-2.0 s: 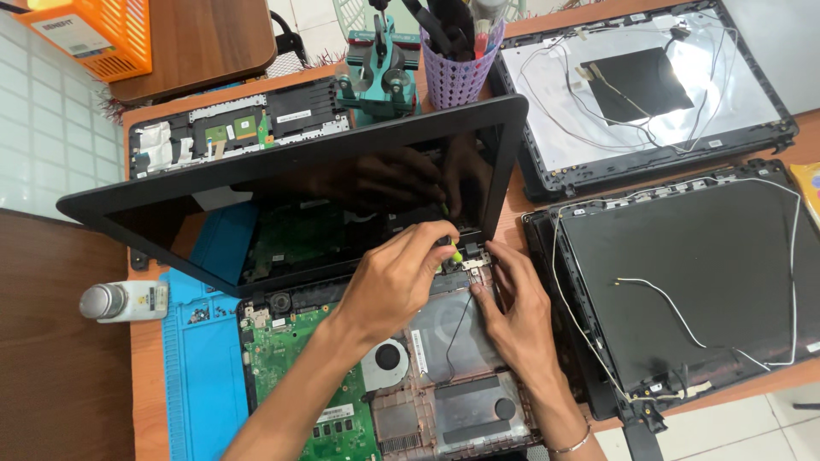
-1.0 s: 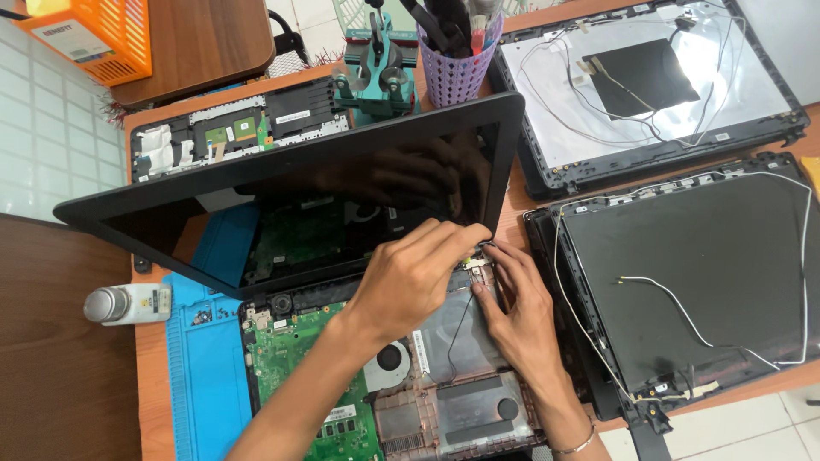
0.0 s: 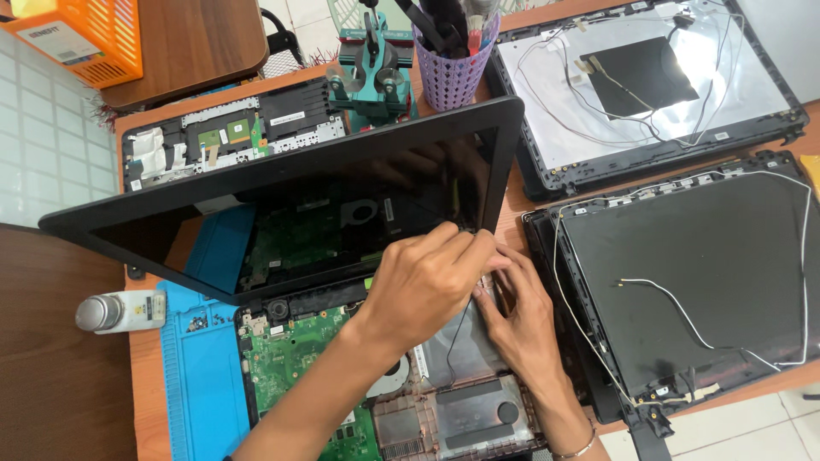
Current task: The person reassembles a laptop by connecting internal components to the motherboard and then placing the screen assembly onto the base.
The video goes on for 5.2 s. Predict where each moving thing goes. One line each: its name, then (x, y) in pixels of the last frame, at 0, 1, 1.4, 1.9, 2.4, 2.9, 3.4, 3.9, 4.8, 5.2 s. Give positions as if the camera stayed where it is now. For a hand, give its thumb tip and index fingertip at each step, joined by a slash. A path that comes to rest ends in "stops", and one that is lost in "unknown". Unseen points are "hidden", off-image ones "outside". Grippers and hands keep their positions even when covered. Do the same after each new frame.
left hand: (503, 259)/(476, 261) (462, 269)/(461, 255) (462, 270)/(460, 259) (461, 274)/(466, 263) (452, 276)/(475, 253) (466, 266)/(468, 256) (466, 268)/(474, 254) (466, 269)/(476, 254) (464, 266)/(470, 254) (469, 275)/(476, 250)

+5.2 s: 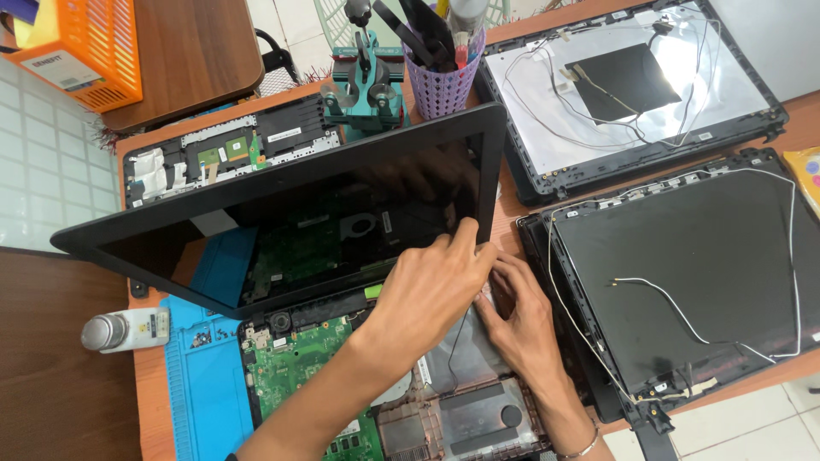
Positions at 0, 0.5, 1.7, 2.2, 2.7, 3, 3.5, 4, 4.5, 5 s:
left hand: (467, 280)/(473, 255) (460, 279)/(474, 255) (461, 279)/(459, 262) (452, 273)/(445, 261) (461, 285)/(451, 266) (464, 284)/(457, 268) (465, 272)/(453, 266) (461, 278)/(450, 263) (463, 289)/(455, 263) (453, 275)/(452, 264)
right hand: (473, 294)/(486, 258) (475, 294)/(486, 258) (475, 294)/(479, 273) stops

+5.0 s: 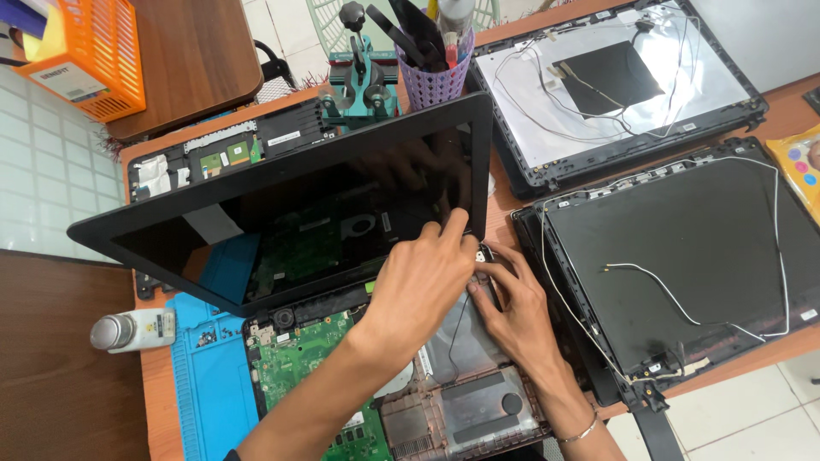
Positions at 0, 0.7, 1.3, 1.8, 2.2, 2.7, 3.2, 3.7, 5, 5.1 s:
left hand: (449, 266)/(448, 255) (444, 261)/(444, 252) (443, 274)/(455, 252) (447, 278)/(458, 251) (438, 275)/(446, 254) (430, 270)/(437, 255) (441, 276)/(452, 252) (439, 269)/(446, 252) (425, 271)/(435, 256) (422, 273)/(434, 255)

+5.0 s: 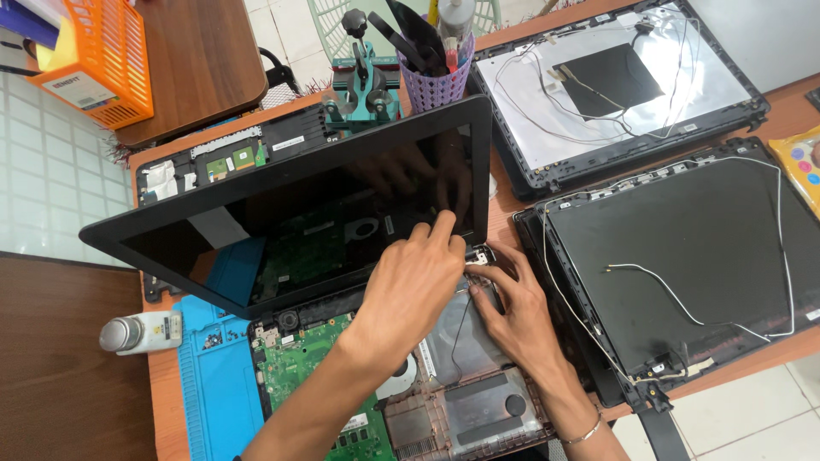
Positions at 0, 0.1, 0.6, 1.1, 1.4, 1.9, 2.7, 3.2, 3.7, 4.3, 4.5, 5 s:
lime-green precision screwdriver: hidden hidden hidden hidden hidden hidden (433, 270) (384, 284) (369, 290) (358, 295) stops
left hand: (426, 272)/(436, 257) (423, 274)/(435, 257) (432, 268)/(436, 256) (438, 270)/(445, 255) (446, 263)/(446, 253) (440, 264)/(442, 255) (435, 281)/(413, 278) (395, 290)/(370, 288) (378, 298)/(355, 295) (364, 300)/(345, 296) stops
right hand: (472, 290)/(470, 267) (471, 289)/(469, 268) (471, 290)/(469, 267) (471, 292)/(469, 269) (473, 291)/(471, 268) (472, 290)/(470, 268) (471, 280)/(474, 267) (464, 273)/(468, 265) (478, 280)/(467, 262) (487, 283)/(466, 256) (488, 285)/(467, 258) (481, 282)/(467, 259)

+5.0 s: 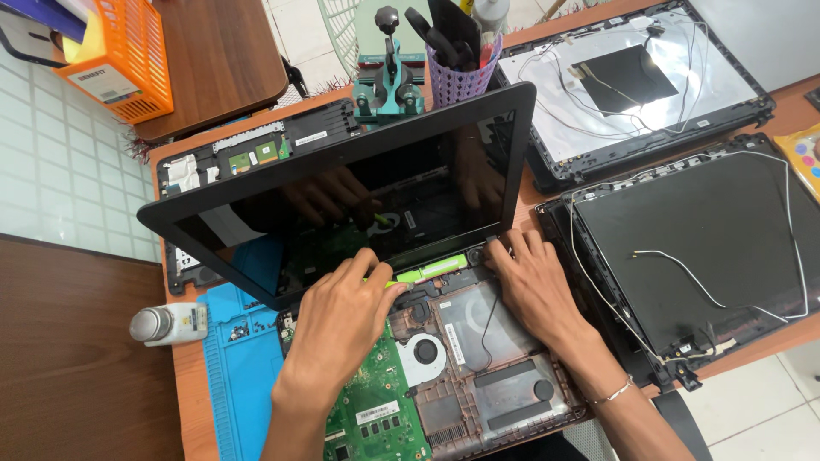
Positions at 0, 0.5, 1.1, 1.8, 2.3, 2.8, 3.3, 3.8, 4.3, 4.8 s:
lime-green precision screwdriver: (393, 284) (396, 285) (395, 285) (397, 284) (372, 298) (278, 351) (210, 383) (180, 377) (178, 376) (195, 374)
left hand: (401, 290)/(382, 285) (402, 291)/(383, 286) (405, 290)/(383, 287) (406, 290)/(386, 285) (380, 302)/(361, 298) (278, 356)/(266, 359) (201, 390)/(197, 393) (169, 387)/(170, 383) (170, 386)/(171, 380) (185, 382)/(182, 382)
right hand: (508, 272)/(494, 248) (508, 267)/(495, 248) (511, 272)/(495, 249) (501, 265)/(500, 257) (460, 279)/(464, 271) (366, 316)/(371, 309) (294, 339)/(301, 329) (261, 328)/(271, 324) (291, 320)/(275, 298) (300, 329)/(293, 311)

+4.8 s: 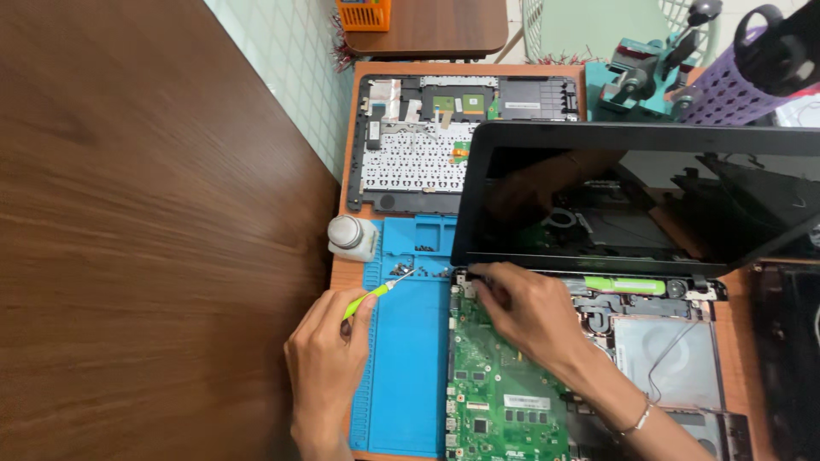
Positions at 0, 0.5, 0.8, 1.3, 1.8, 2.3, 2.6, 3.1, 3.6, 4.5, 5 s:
lime-green precision screwdriver: (378, 292) (440, 300) (464, 304) (494, 290) (579, 297) (722, 299) (741, 296) (753, 298) (758, 294) hidden hidden
left hand: (371, 296)/(362, 295) (435, 305)/(425, 304) (458, 308)/(446, 305) (484, 300)/(476, 291) (570, 304)/(558, 295) (722, 305)/(710, 294) (745, 303)/(730, 290) (745, 293)/(734, 287) (749, 294)/(745, 284) (738, 294)/(765, 285) (734, 295)/(755, 287)
right hand: (478, 287)/(475, 268) (542, 309)/(541, 288) (560, 314)/(560, 299) (635, 323)/(632, 313) (698, 326)/(712, 305) (696, 322)/(712, 308) (693, 323)/(709, 306) (691, 321)/(709, 304) (695, 319)/(711, 304) (697, 321)/(719, 304) (695, 322)/(718, 296)

